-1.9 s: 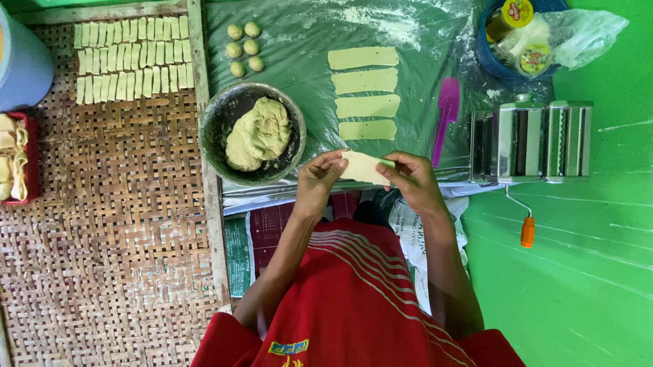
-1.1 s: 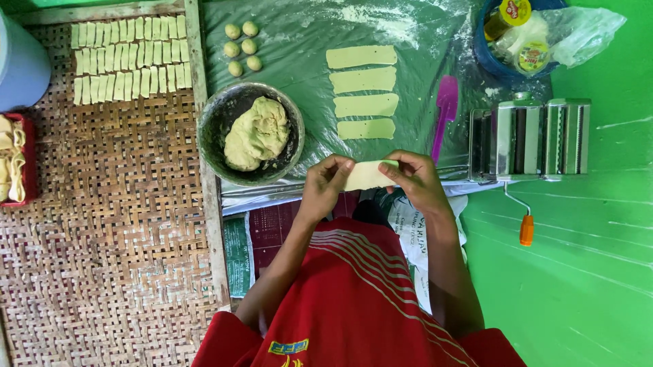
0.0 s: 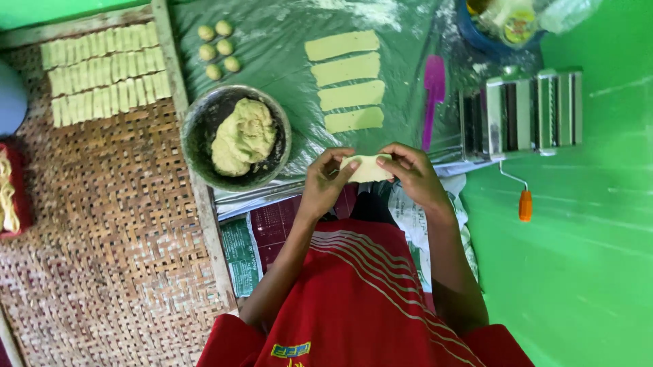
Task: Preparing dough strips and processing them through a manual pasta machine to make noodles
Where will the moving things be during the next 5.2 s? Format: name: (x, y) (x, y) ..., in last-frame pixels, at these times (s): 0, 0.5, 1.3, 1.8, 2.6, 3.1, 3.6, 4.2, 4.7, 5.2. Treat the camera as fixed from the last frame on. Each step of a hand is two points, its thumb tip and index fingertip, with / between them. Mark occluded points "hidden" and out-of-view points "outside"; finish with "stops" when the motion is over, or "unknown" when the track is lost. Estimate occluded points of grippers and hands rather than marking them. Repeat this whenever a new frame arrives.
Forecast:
flat pale yellow dough strip: (366, 168) (447, 155) (488, 138) (503, 139) (500, 138) (501, 134) (501, 140) (501, 140) (463, 145) (470, 144)
pasta machine crank with orange handle: (525, 205) (525, 205) (491, 201) (431, 206) (523, 203) (443, 197) (440, 211) (515, 208) (461, 198) (447, 204)
left hand: (357, 164)/(354, 150) (441, 151)/(436, 140) (487, 139)/(482, 127) (508, 143)/(503, 130) (507, 141)/(503, 129) (504, 136)/(502, 120) (450, 144)/(463, 124) (439, 148)/(440, 146) (444, 147)/(435, 144) (451, 148)/(443, 145)
right hand: (379, 160)/(376, 158) (470, 149)/(474, 138) (469, 195)/(488, 179) (418, 203)/(420, 202) (504, 193)/(506, 206) (435, 183)/(431, 201) (428, 199)/(433, 220) (493, 199)/(499, 216) (452, 190)/(450, 202) (435, 193)/(434, 207)

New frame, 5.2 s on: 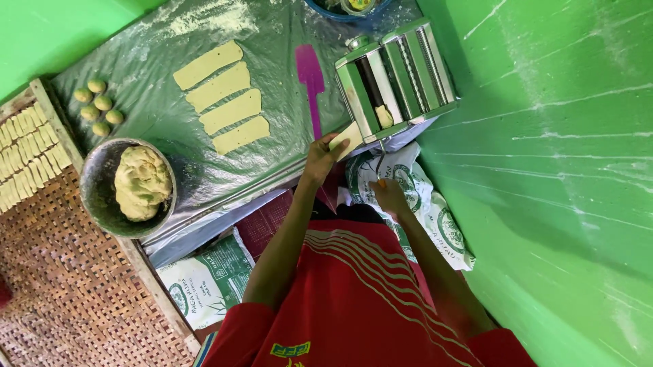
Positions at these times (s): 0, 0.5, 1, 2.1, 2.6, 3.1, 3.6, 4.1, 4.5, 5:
flat pale yellow dough strip: (349, 138) (346, 138) (335, 151) (305, 165) (260, 184) (259, 156) (260, 153) (262, 156) (263, 156) (269, 153)
pasta machine crank with orange handle: (384, 190) (360, 205) (427, 189) (372, 189) stops
left hand: (352, 139)/(347, 137) (347, 142)/(342, 142) (333, 154)/(330, 154) (296, 186)/(296, 172) (242, 184)/(245, 184) (245, 160)/(249, 164) (238, 160)/(243, 163) (240, 161)/(241, 162) (236, 162)/(237, 163) (238, 165)/(236, 165)
right hand: (370, 181)/(375, 195) (356, 190)/(360, 206) (410, 183)/(417, 197) (337, 181)/(328, 179) (298, 159)/(299, 158) (276, 140)/(277, 134) (279, 134)/(282, 130) (277, 135)/(282, 134) (282, 136)/(287, 133) (293, 134)/(295, 131)

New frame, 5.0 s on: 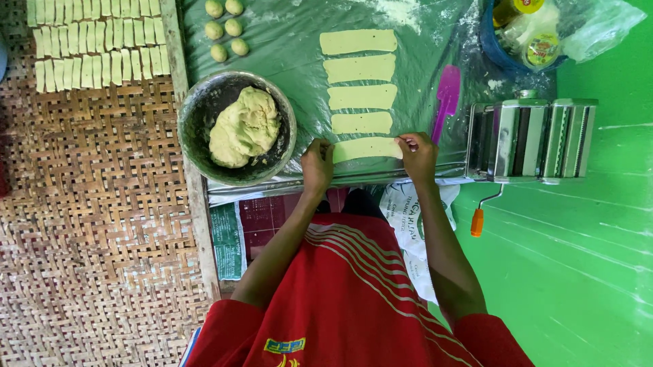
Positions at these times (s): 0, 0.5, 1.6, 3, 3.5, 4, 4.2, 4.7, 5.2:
magenta plastic spatula: (445, 108) (445, 108) (445, 108) (445, 108) (454, 99) (456, 110) (426, 130) (396, 160) (354, 151)
left hand: (332, 147)/(330, 146) (330, 150)/(329, 148) (334, 145)/(329, 144) (360, 171)/(336, 142) (368, 171)/(338, 144) (345, 157)/(330, 132) (333, 143)/(313, 116) (295, 201)/(279, 188) (317, 190)/(305, 170)
right hand: (396, 139)/(400, 137) (404, 142)/(407, 135) (403, 139)/(405, 141) (377, 154)/(398, 130) (440, 122)/(452, 104) (444, 133)/(448, 122) (422, 156)/(424, 148) (397, 179)/(398, 169) (365, 175)/(360, 165)

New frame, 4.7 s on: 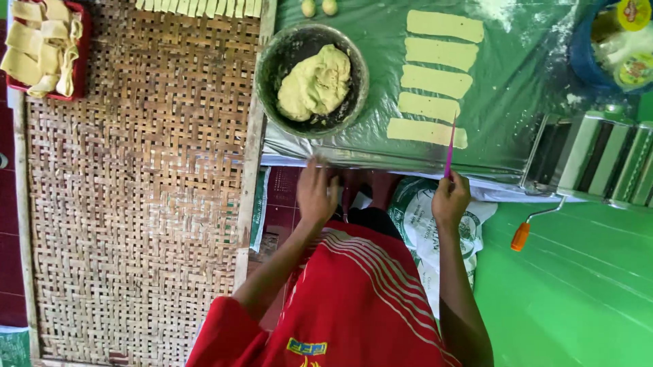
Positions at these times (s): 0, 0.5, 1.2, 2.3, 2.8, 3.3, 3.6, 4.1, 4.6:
magenta plastic spatula: (450, 157) (413, 137) (443, 130) (419, 140) (407, 141) (395, 137) (393, 138) stops
left hand: (338, 175)/(325, 159) (362, 170)/(357, 146) (378, 178)/(383, 158) (360, 182)/(357, 179) (372, 151)/(368, 147) (380, 129)/(377, 121) (382, 126)/(381, 116) (384, 126)/(384, 115) (384, 123)/(387, 114)
right hand: (444, 177)/(446, 168) (414, 165)/(411, 154) (436, 168)/(432, 155) (419, 159)/(416, 155) (403, 159)/(404, 154) (389, 154)/(391, 147) (390, 155)/(390, 147) (382, 157)/(383, 154) (384, 149)/(380, 153)

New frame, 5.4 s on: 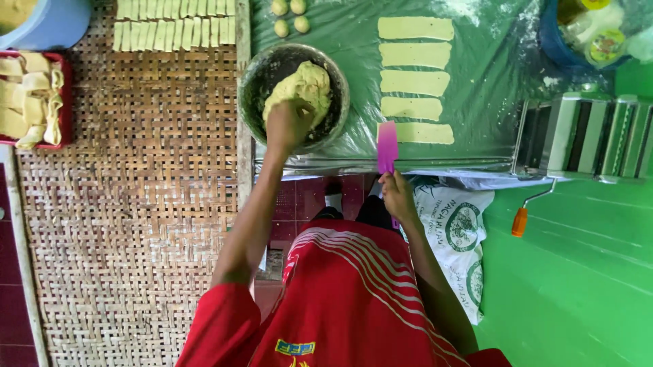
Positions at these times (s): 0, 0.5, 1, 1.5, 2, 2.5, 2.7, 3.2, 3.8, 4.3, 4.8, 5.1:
magenta plastic spatula: (388, 165) (391, 164) (391, 163) (386, 164) (388, 165) (397, 162) (394, 167) (391, 158) (387, 153) stops
left hand: (314, 117)/(313, 114) (310, 111)/(282, 82) (315, 118)/(296, 98) (314, 108)/(296, 92) (316, 113)/(290, 81) (312, 119)/(291, 84) (311, 112)/(295, 79) (367, 146)/(365, 143) (375, 139)/(372, 125) (381, 138)/(373, 122) (380, 138)/(380, 123) (380, 138)/(380, 124)
right hand: (387, 177)/(379, 185) (388, 174)/(381, 184) (389, 174)/(383, 183) (386, 174)/(379, 182) (386, 177)/(381, 185) (395, 177)/(388, 184) (392, 178)/(387, 185) (388, 166)/(384, 177) (383, 164)/(387, 168) stops

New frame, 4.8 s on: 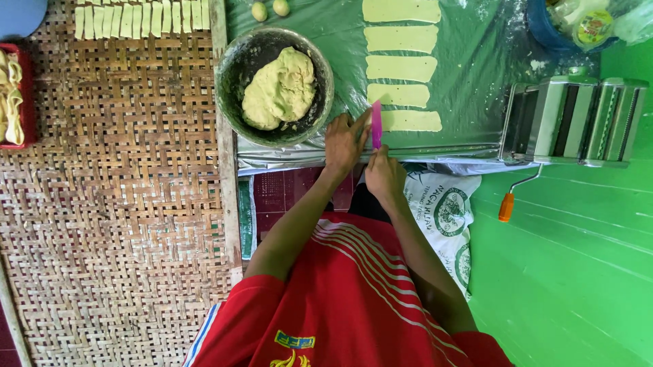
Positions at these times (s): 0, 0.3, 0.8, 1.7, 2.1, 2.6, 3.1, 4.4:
magenta plastic spatula: (377, 140) (377, 139) (377, 137) (377, 151) (379, 154) (387, 143) stops
right hand: (373, 153)/(376, 158) (373, 153)/(375, 159) (372, 154)/(374, 158) (372, 166)/(374, 172) (375, 167)/(375, 172) (383, 153)/(384, 161) (382, 154)/(383, 160) (381, 158)/(382, 163)

